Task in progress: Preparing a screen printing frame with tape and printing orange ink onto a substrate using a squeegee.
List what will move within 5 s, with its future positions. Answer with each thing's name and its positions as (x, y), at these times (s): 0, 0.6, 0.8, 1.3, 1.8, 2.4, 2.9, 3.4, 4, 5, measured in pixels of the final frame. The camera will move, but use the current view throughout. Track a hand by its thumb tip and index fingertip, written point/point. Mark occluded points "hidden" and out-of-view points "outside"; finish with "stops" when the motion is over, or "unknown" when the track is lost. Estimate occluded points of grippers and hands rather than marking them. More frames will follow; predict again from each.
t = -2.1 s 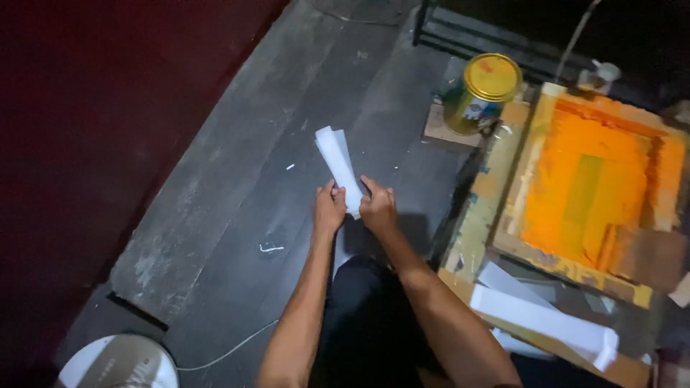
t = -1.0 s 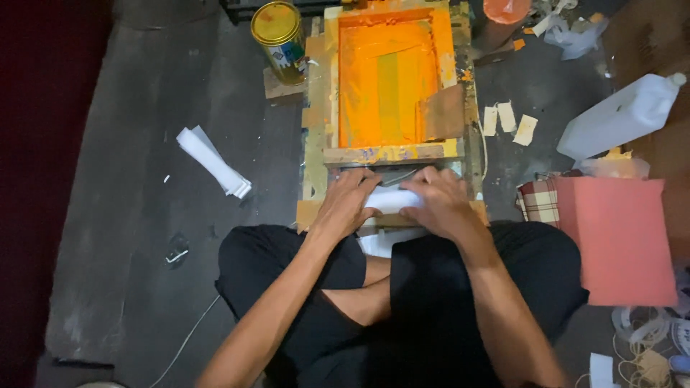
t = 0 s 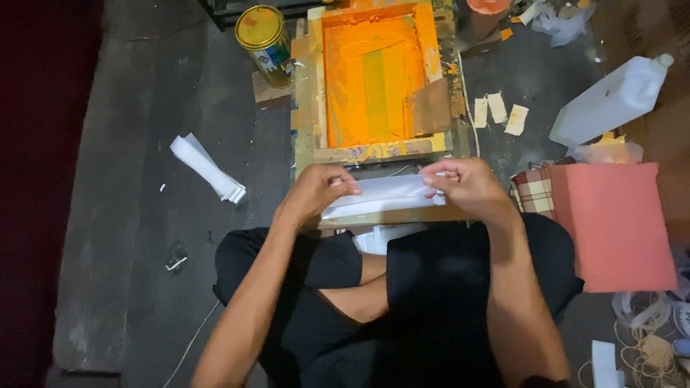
wooden screen printing frame with orange ink: (377, 84) (377, 84) (375, 79) (378, 37) (379, 28) (380, 23) (381, 23) (382, 25) (383, 68) (377, 73)
white fabric strip: (392, 188) (414, 175) (420, 179) (402, 132) (389, 126) (384, 106) (383, 104) (383, 105) hidden hidden
left hand: (354, 193)/(355, 188) (344, 166)/(324, 134) (343, 160)/(320, 124) (333, 89)/(280, 42) (331, 74)/(276, 26) (330, 69)/(274, 20) (330, 67)/(274, 18) (330, 73)/(279, 24) (344, 147)/(312, 121) (363, 146)/(326, 113)
right hand: (428, 182)/(421, 175) (468, 171)/(459, 158) (482, 174)/(465, 169) (430, 174)/(424, 146) (404, 189)/(394, 165) (388, 176)/(384, 147) (389, 169)/(384, 141) (391, 173)/(386, 140) (406, 182)/(391, 156) (431, 121)/(458, 112)

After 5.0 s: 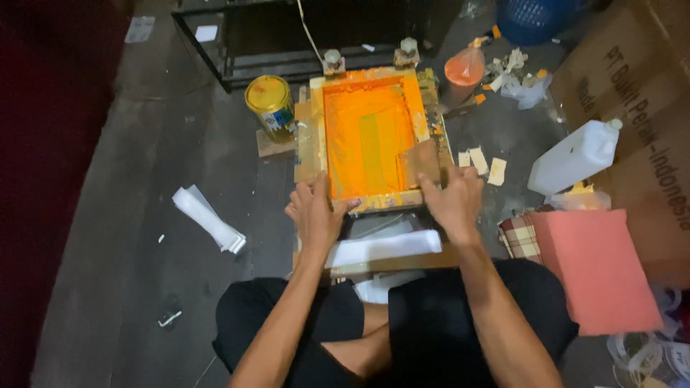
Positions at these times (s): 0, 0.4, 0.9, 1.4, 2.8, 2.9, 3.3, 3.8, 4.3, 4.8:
wooden squeegee: (420, 164) (364, 127) (363, 119) (367, 171) (369, 153) (366, 132) (362, 110) (367, 183) (366, 124) (363, 133)
left hand: (359, 201)/(325, 172) (356, 145)/(348, 112) (354, 138)/(356, 133) (350, 185)/(359, 178) (349, 169)/(363, 163) (346, 148)/(362, 141) (345, 126)/(357, 119) (351, 193)/(363, 185) (345, 140)/(359, 133) (344, 148)/(357, 145)
right hand: (419, 178)/(443, 171) (380, 139)/(379, 133) (378, 134)/(378, 131) (387, 184)/(386, 179) (386, 171)/(381, 166) (383, 148)/(376, 143) (384, 123)/(373, 119) (391, 187)/(385, 186) (387, 138)/(376, 133) (387, 146)/(376, 143)

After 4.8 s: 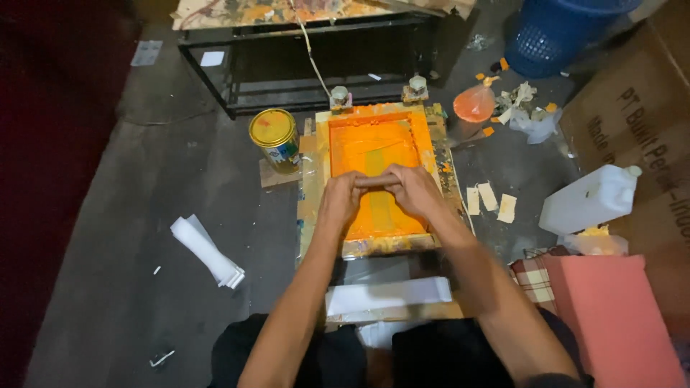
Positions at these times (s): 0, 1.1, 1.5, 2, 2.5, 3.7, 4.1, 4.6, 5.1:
wooden squeegee: (375, 182) (374, 167) (379, 214) (381, 192) (376, 170) (374, 171) (379, 216) (379, 178) (374, 173)
left hand: (352, 187)/(366, 184) (352, 172)/(366, 165) (357, 220)/(370, 215) (357, 198)/(373, 191) (354, 176)/(367, 168) (353, 176)/(368, 171) (356, 224)/(367, 220) (356, 184)/(371, 177) (351, 179)/(365, 177)
right hand: (397, 186)/(385, 183) (394, 169)/(382, 165) (399, 220)/(390, 216) (399, 198)/(387, 193) (395, 172)/(382, 167) (395, 176)/(382, 171) (397, 227)/(388, 221) (399, 184)/(389, 182) (394, 178)/(382, 175)

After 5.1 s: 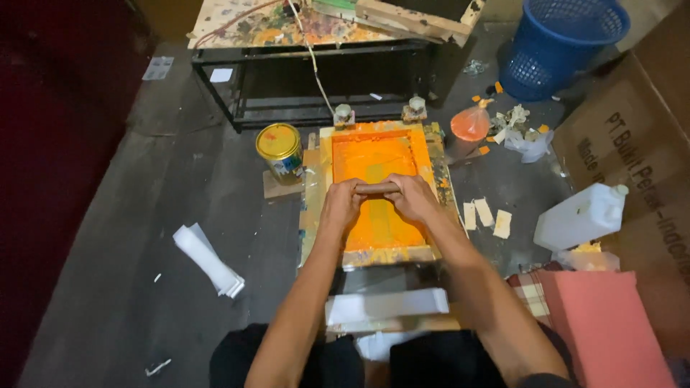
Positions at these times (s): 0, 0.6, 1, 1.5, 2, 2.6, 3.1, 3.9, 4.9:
wooden squeegee: (376, 189) (391, 302) (381, 160) (382, 239) (387, 248) (388, 176) (396, 318) (386, 164) (385, 169)
left hand: (354, 194)/(368, 192) (360, 250)/(371, 243) (356, 184)/(368, 183) (358, 219)/(370, 213) (358, 224)/(372, 214) (357, 192)/(371, 188) (362, 251)/(373, 245) (356, 187)/(369, 181) (354, 188)/(370, 179)
right hand: (395, 193)/(384, 191) (399, 252)/(395, 248) (394, 180)/(384, 181) (395, 214)/(386, 214) (398, 218)/(391, 219) (398, 190)/(387, 189) (400, 250)/(399, 252) (396, 184)/(383, 181) (398, 185)/(385, 182)

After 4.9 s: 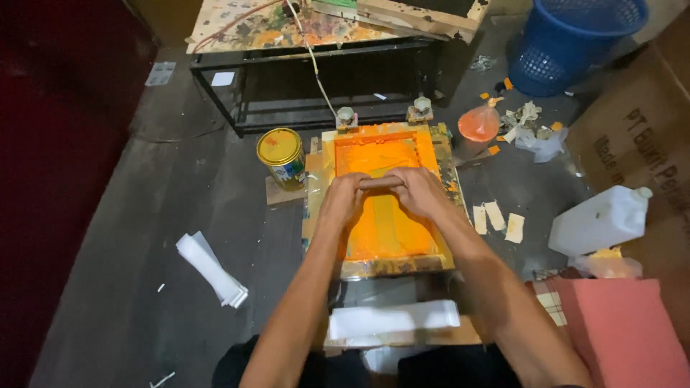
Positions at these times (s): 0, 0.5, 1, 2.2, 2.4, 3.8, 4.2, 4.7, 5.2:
wooden screen printing frame with orange ink: (384, 198) (384, 198) (384, 198) (384, 198) (383, 194) (381, 184) (383, 173) (383, 162) (380, 154)
wooden squeegee: (379, 183) (375, 288) outside (502, 320) (442, 254) stops
left hand: (355, 190)/(371, 180) (358, 219)/(372, 218) (363, 245)/(373, 240) (354, 253)/(336, 229) (361, 266)/(331, 229) (355, 238)/(308, 198) (346, 221)/(295, 195) (325, 208)/(295, 183) (323, 189)/(291, 168)
right hand: (400, 186)/(386, 183) (401, 217)/(394, 218) (404, 246)/(404, 248) (436, 214)/(444, 218) (436, 215)/(448, 220) (434, 236)/(486, 202) (433, 217)/(480, 187) (439, 194)/(487, 170) (404, 254)/(403, 243)

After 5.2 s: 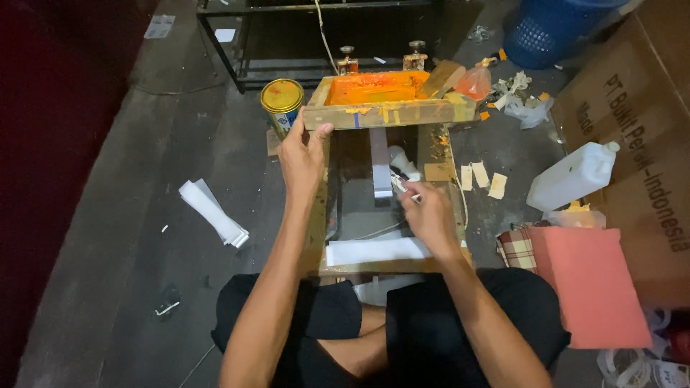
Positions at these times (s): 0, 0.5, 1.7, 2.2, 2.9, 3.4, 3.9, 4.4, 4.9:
wooden screen printing frame with orange ink: (384, 97) (384, 96) (387, 96) (386, 100) (384, 135) (381, 141) stops
white fabric strip: (379, 160) (379, 160) (380, 163) (386, 173) hidden (255, 228) (54, 214) (100, 206) (126, 202)
left hand: (331, 123)/(302, 105) (331, 121)/(302, 104) (332, 120)/(304, 103) (331, 126)/(304, 109) (341, 196)/(318, 176) (309, 201)/(304, 190) (155, 213)/(158, 207) (220, 240)/(211, 231) (228, 241)/(233, 243)
right hand: (400, 199)/(399, 188) (393, 202)/(389, 195) (390, 198)/(389, 197) (396, 203)/(396, 205) (421, 209)/(413, 214) (336, 173)/(336, 178) (168, 185)/(164, 187) (217, 227)/(212, 224) (235, 233)/(232, 222)

